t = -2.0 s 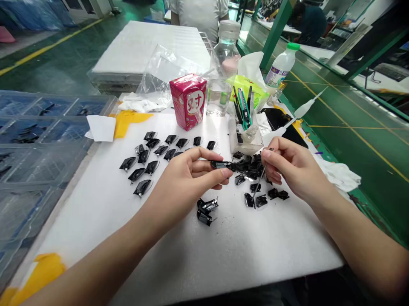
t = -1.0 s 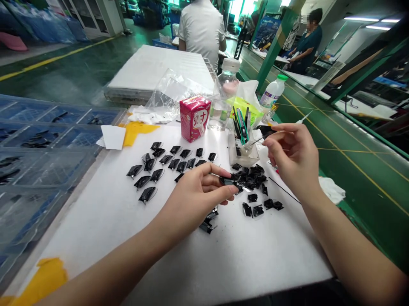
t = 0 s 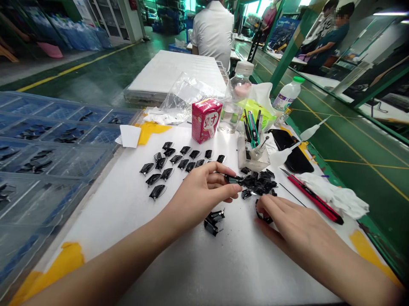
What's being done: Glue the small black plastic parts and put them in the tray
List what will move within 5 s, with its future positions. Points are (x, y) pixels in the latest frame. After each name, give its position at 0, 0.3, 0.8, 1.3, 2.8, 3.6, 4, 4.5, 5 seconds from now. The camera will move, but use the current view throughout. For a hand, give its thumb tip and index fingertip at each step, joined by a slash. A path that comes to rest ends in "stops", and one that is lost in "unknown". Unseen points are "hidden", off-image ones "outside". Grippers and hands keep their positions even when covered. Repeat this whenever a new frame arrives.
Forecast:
black plastic shell with metal pins: (233, 179) (235, 180) (253, 188) (257, 199) (261, 206) (259, 207) (258, 208) (261, 207) (258, 218)
left hand: (246, 188)/(237, 179) (246, 185)/(241, 179) (252, 196)/(259, 184) (250, 206)/(261, 196) (251, 211)/(258, 215) unknown
right hand: (262, 217)/(265, 222) (265, 214)/(265, 220) (288, 217)/(274, 213) (288, 217)/(267, 211) (282, 214)/(268, 212) (285, 217)/(272, 212) (264, 217)/(253, 211) (262, 213)/(254, 211) (267, 219)/(260, 216)

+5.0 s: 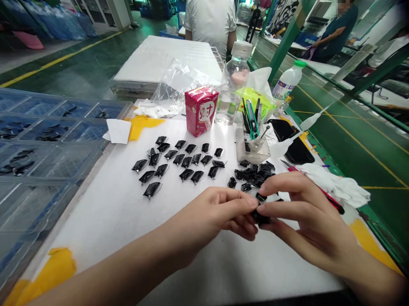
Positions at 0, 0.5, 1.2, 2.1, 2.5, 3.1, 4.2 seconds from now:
black plastic shell with metal pins: (259, 215) (260, 224) (255, 194) (247, 188) (244, 192) (249, 195) (255, 208)
small black plastic insert: (261, 217) (263, 226) (257, 195) (248, 189) (245, 193) (250, 196) (256, 209)
thin black stick with orange tip: (278, 181) (278, 181) hidden (280, 179) (315, 194) (268, 206) (264, 197)
left hand: (268, 208)/(265, 222) (260, 218)/(262, 235) (253, 200)/(257, 199) (261, 197)/(244, 189) (258, 202)/(245, 194) (254, 205)/(252, 210) (258, 217)/(254, 231)
right hand: (268, 215)/(261, 214) (272, 219)/(257, 229) (258, 206)/(252, 204) (286, 180)/(289, 186) (308, 170)/(314, 169) (273, 210)/(266, 214) (266, 207)/(254, 200)

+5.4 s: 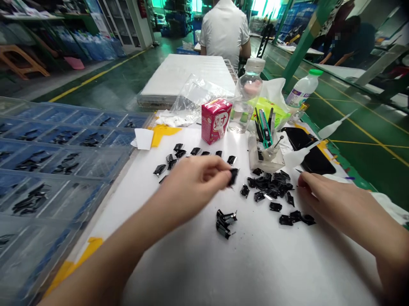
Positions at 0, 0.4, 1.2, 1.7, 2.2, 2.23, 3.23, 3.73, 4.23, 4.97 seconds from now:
black plastic shell with metal pins: (233, 176) (186, 189) (186, 186) stops
small black plastic insert: (233, 177) (186, 189) hidden hidden hidden hidden hidden hidden hidden hidden
black plastic shell with metal pins: (222, 218) (222, 218) (232, 212) (255, 205) hidden hidden hidden hidden (361, 193) (287, 188)
white glue bottle with long nozzle: (295, 158) (295, 158) (295, 158) (317, 151) outside outside outside outside outside (328, 182)
thin black stick with orange tip: (300, 173) (325, 201) stops
crumpled white cloth: (387, 206) (387, 206) (387, 206) (387, 206) (387, 206) (387, 206) (376, 207) (351, 189) stops
left hand: (231, 179)/(231, 190) (185, 183)/(182, 195) (228, 214)/(230, 221) (255, 207)/(258, 211) (259, 188)/(255, 201) (267, 186)/(257, 204) outside (371, 186)/(384, 188) (358, 201)/(356, 176) (295, 200)/(280, 175)
right hand: (301, 187)/(309, 194) (297, 190)/(307, 195) (302, 164)/(310, 162) (314, 151)/(316, 143) outside/(407, 166) outside outside outside outside/(395, 214) (290, 188)/(284, 189)

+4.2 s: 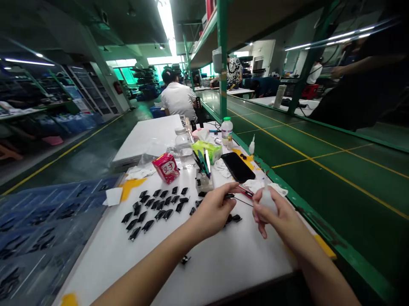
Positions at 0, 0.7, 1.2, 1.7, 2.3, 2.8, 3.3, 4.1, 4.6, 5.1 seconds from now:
black plastic shell with metal pins: (229, 196) (180, 206) (190, 222) (193, 226) (194, 227) (194, 227) (194, 229) (193, 228) (193, 228) (183, 216)
white glue bottle with long nozzle: (267, 201) (204, 196) (225, 206) (216, 212) (216, 213) (213, 213) (211, 212) hidden hidden (236, 172)
left hand: (235, 200)/(240, 185) (183, 213)/(185, 201) (193, 228)/(192, 221) (195, 233)/(194, 227) (197, 235)/(195, 228) (197, 235)/(195, 228) (197, 236)/(195, 229) (196, 234)/(194, 228) (196, 235)/(195, 228) (187, 219)/(185, 214)
right hand: (254, 202)/(256, 201) (183, 207)/(193, 208) (207, 212)/(209, 203) (200, 210)/(202, 222) (202, 211)/(202, 221) (202, 209)/(201, 219) (201, 208)/(199, 217) unknown

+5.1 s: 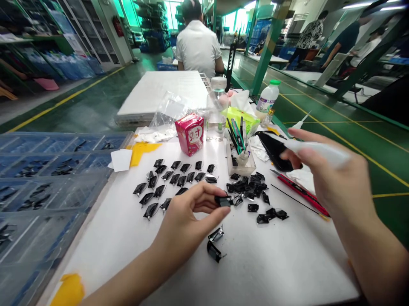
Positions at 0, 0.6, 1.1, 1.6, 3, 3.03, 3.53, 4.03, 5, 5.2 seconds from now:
black plastic shell with metal pins: (223, 201) (227, 194) (219, 186) (221, 187) (223, 190) (223, 188) (218, 186) (219, 187) (234, 199) (236, 200)
small black plastic insert: (253, 207) (253, 207) (253, 207) (253, 207) (253, 207) (253, 207) (240, 200) (240, 198) (243, 208) (244, 207)
white glue bottle with long nozzle: (318, 153) (271, 154) (259, 155) stops
thin swab applicator: (245, 150) (269, 146) (293, 142) (252, 176) (268, 146) (262, 147) (252, 152) stops
left hand: (231, 207)/(226, 199) (241, 199)/(230, 191) (229, 194)/(222, 186) (231, 194)/(225, 187) (231, 195)/(225, 188) (231, 195)/(225, 188) (227, 191)/(220, 184) (228, 193)/(222, 186) (230, 206)/(237, 196) (229, 209)/(239, 200)
right hand: (296, 153)/(288, 139) (263, 153)/(270, 144) (284, 132)/(297, 140) (247, 165)/(261, 171) (271, 141)/(282, 144) (263, 144)/(274, 144) (251, 203)/(239, 200) (242, 200)/(237, 201) (256, 206)/(240, 214) (257, 204)/(241, 210)

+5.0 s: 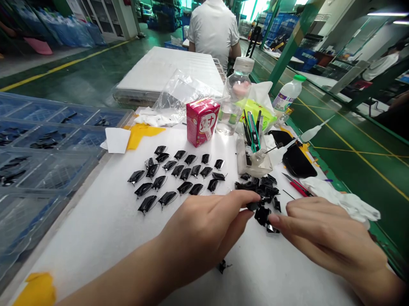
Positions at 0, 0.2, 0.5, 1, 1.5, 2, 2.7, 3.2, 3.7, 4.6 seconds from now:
black plastic shell with metal pins: (253, 205) (256, 207) (261, 208) (262, 210) (263, 212) (265, 213) (260, 218) (260, 224) (264, 241) (255, 222)
small black plastic insert: (262, 216) (262, 214) (263, 216) (270, 221) (271, 216) (272, 218) (263, 219) (261, 226) (265, 243) (256, 224)
left hand: (247, 213)/(258, 202) (246, 216)/(259, 207) (247, 217)/(260, 210) (249, 220)/(268, 232) (247, 220)/(260, 224) (254, 223)/(265, 229) (261, 227)/(267, 224) (265, 209)/(266, 226) (258, 232)/(261, 249) (251, 204)/(258, 215)
right hand: (280, 217)/(265, 227) (279, 214)/(262, 220) (279, 211)/(265, 217) (280, 217)/(269, 220) (280, 214)/(270, 218) (283, 221)/(267, 225) (262, 222)/(253, 225) (265, 236)/(261, 217) (273, 243)/(260, 245) (266, 231)/(256, 215)

